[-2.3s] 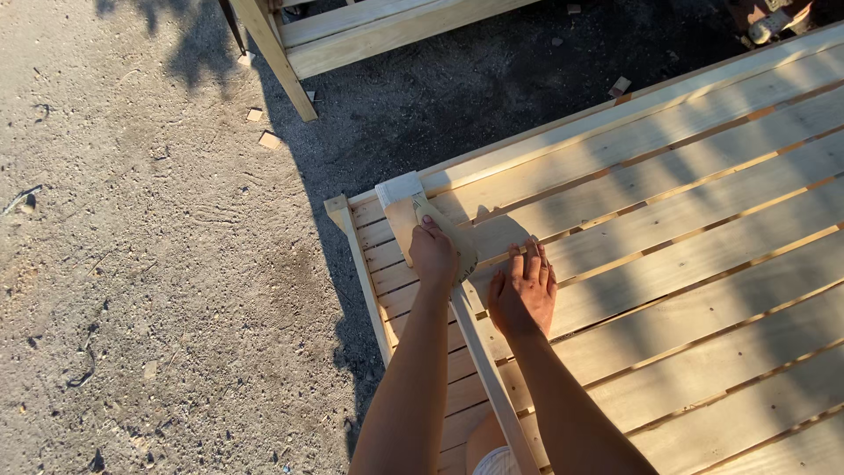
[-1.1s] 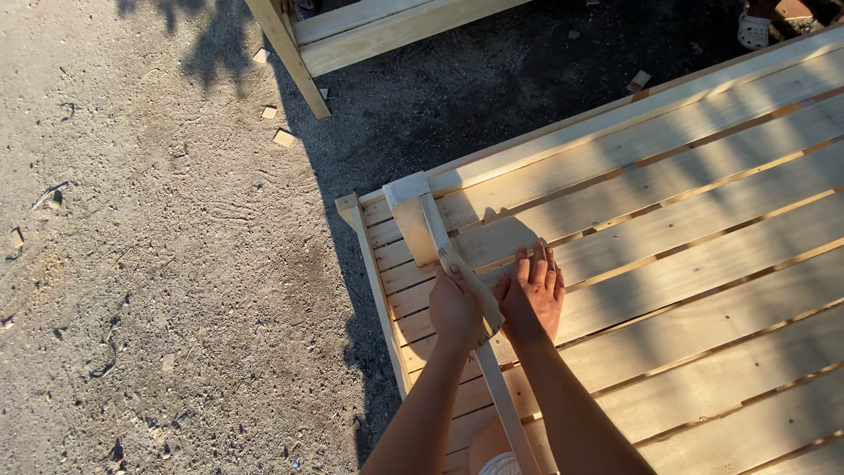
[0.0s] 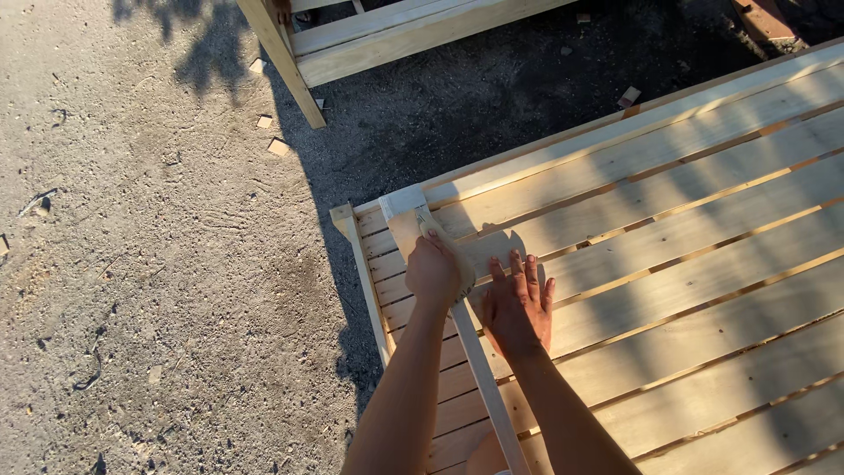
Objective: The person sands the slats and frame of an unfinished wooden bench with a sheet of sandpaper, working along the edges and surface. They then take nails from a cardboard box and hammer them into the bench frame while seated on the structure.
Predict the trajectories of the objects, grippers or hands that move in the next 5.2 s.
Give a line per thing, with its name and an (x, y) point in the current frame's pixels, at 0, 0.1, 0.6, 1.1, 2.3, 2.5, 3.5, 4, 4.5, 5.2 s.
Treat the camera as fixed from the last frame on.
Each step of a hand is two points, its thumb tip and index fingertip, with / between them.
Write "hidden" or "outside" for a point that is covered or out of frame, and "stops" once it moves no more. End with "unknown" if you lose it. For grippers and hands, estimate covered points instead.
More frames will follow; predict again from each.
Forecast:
tan sheet of sandpaper: (448, 256) (445, 248) (446, 250) (447, 258) (441, 252) (445, 267) (452, 282) (447, 263) (449, 284) (398, 290)
left hand: (432, 228)/(438, 249) (431, 224)/(436, 244) (431, 226)/(432, 242) (435, 240)/(434, 252) (433, 233)/(431, 249) (438, 243)/(433, 259) (447, 258)/(439, 274) (442, 246)/(434, 264) (445, 260)/(436, 277) (383, 263)/(383, 276)
right hand: (487, 296)/(494, 260) (484, 296)/(485, 263) (483, 298)/(485, 263) (483, 296)/(486, 262) (480, 299)/(484, 262) (480, 295)/(484, 261) (482, 298)/(485, 264) (481, 298)/(484, 263) (479, 299)/(483, 262) (474, 258)/(481, 225)

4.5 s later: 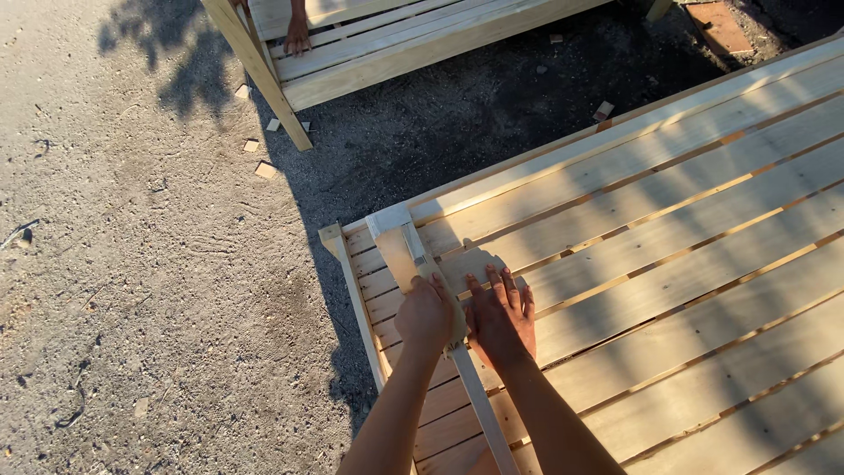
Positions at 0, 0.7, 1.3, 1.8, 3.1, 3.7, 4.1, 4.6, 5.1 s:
tan sheet of sandpaper: (439, 298) (390, 307) (416, 254) (476, 233) (377, 250) (379, 247) (389, 244) (389, 259) (379, 273)
left hand: (435, 275)/(426, 292) (373, 281)/(374, 293) (428, 216)/(421, 238) (475, 234)/(465, 239) (405, 238)/(375, 219) (399, 224)/(371, 210) (408, 251)/(375, 227) (419, 254)/(392, 225) (398, 218)/(385, 199)
right hand: (470, 311)/(472, 276) (463, 272)/(469, 239) (460, 266)/(482, 223) (466, 268)/(502, 226) (453, 259)/(488, 219) (454, 256)/(487, 216) (451, 254)/(485, 215) (448, 250)/(483, 212) (442, 260)/(478, 220)

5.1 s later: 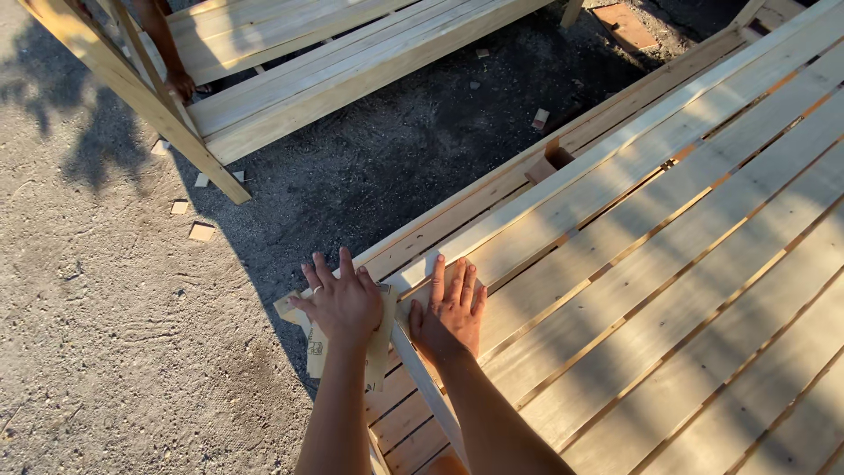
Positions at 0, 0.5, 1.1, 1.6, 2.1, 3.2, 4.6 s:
tan sheet of sandpaper: (350, 332) (365, 328) (358, 329) (358, 320) (352, 317) (349, 308) (345, 321)
left hand: (360, 269)/(342, 249) (378, 269)/(356, 252) (365, 270)/(346, 250) (369, 270)/(348, 246) (368, 262)/(347, 243) (367, 252)/(342, 233) (368, 278)/(344, 262)

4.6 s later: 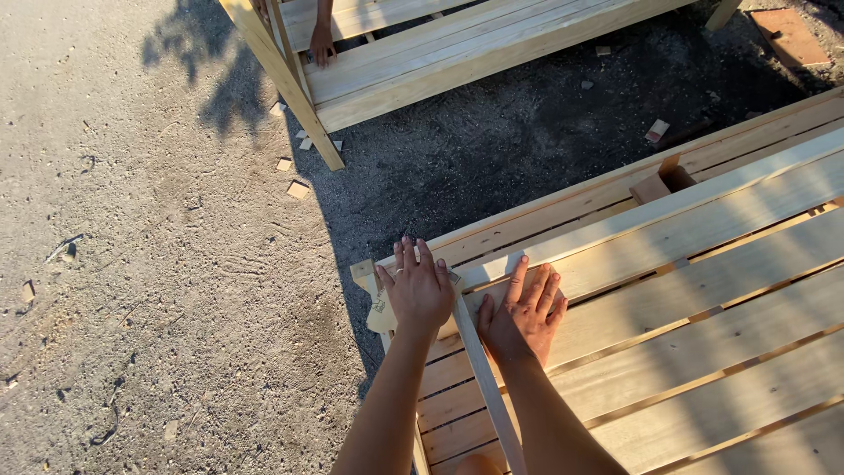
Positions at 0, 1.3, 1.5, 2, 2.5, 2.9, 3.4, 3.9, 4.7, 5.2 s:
tan sheet of sandpaper: (409, 298) (414, 295) (413, 302) (416, 301) (414, 301) (411, 306) (414, 304) (415, 305) (421, 288) (425, 288)
left hand: (439, 262)/(418, 242) (449, 256)/(425, 237) (452, 262)/(426, 241) (453, 261)/(436, 241) (453, 264)/(438, 255) (450, 261)/(446, 273) (447, 262)/(434, 248) (442, 274)/(431, 254) (418, 249)/(402, 229) (418, 255)/(387, 244)

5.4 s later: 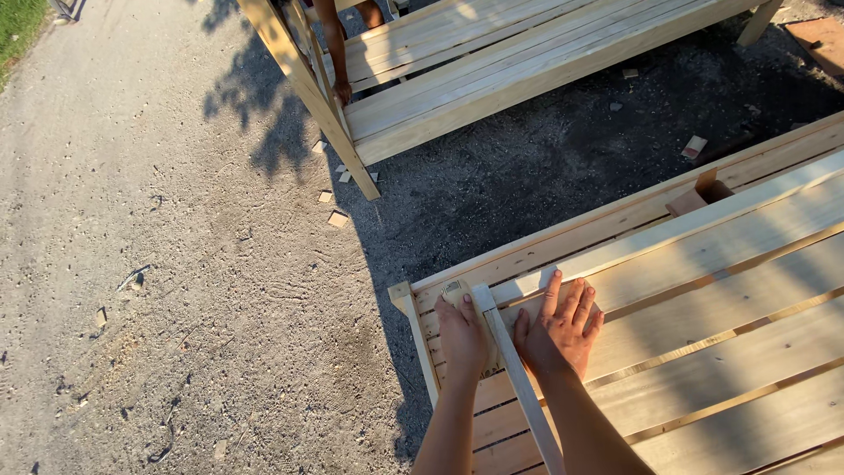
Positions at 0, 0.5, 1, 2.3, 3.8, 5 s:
tan sheet of sandpaper: (471, 326) (466, 309) (454, 314) (460, 299) (513, 283) (522, 277)
left hand: (461, 293)/(441, 291) (454, 279)/(457, 292) (438, 290)/(460, 287) (499, 292)/(463, 256) (541, 277)/(525, 279) (549, 295)/(545, 265)
right hand: (523, 313)/(561, 273) (525, 314)/(564, 273) (524, 316)/(564, 274) (539, 321)/(553, 281) (542, 322)/(559, 288) (524, 332)/(555, 287)

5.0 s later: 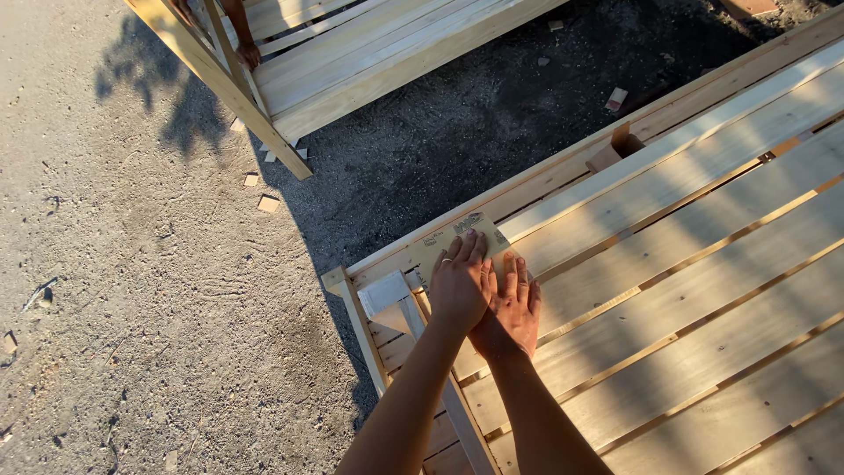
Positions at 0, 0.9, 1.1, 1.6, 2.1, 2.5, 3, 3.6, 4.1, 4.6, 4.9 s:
tan sheet of sandpaper: (459, 251) (481, 239) (457, 253) (470, 247) (469, 253) (478, 251) (473, 254) (477, 249) (555, 190) (486, 235) (467, 251)
left hand: (486, 265)/(481, 236) (510, 238)/(505, 223) (487, 266)/(474, 234) (499, 257)/(486, 227) (493, 251)/(479, 223) (507, 248)/(503, 224) (513, 273)/(498, 238) (506, 266)/(498, 234) (542, 214)/(551, 179) (508, 233)/(506, 223) (485, 253)/(485, 232)
right hand: (466, 304)/(492, 256) (463, 309)/(493, 263) (463, 304)/(491, 262) (466, 308)/(500, 259) (462, 310)/(494, 264) (463, 307)/(501, 258) (469, 305)/(502, 258) (470, 305)/(503, 260) (480, 294)/(498, 268) stops

